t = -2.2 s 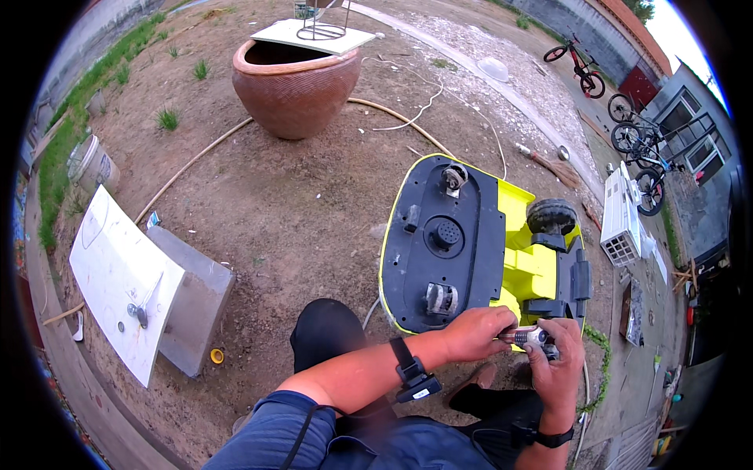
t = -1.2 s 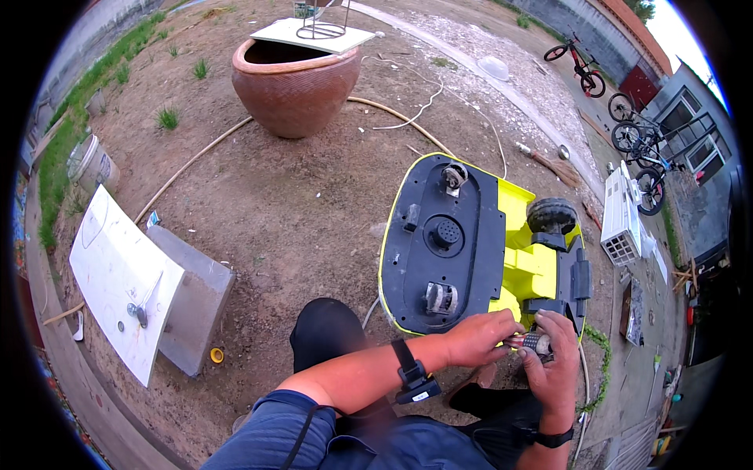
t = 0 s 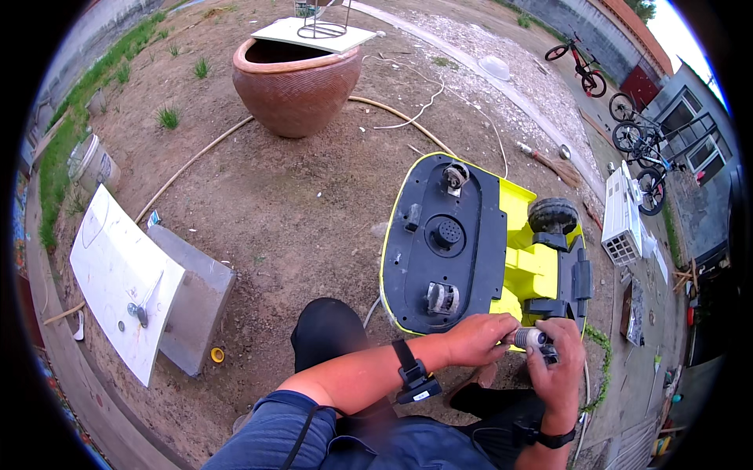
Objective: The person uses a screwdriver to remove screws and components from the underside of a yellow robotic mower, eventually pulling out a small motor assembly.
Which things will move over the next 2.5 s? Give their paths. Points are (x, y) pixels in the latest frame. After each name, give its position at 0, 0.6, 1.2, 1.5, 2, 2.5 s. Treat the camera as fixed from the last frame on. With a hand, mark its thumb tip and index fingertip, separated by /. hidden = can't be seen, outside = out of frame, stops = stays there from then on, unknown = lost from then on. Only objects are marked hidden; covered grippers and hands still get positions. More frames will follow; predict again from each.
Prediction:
screwdriver with stars-and-stripes handle: (522, 338) (525, 338) (518, 310) (489, 268) (483, 261) (506, 288)
left hand: (501, 346)/(510, 333) (503, 349)/(513, 334) (508, 334)/(507, 315) (500, 306)/(496, 289) (496, 296)/(493, 282) (495, 313)/(497, 291)
right hand: (527, 355)/(544, 323) (528, 350)/(542, 320) (540, 334)/(555, 308) (492, 338)/(497, 333) (478, 336)/(485, 335) (503, 317)/(523, 289)

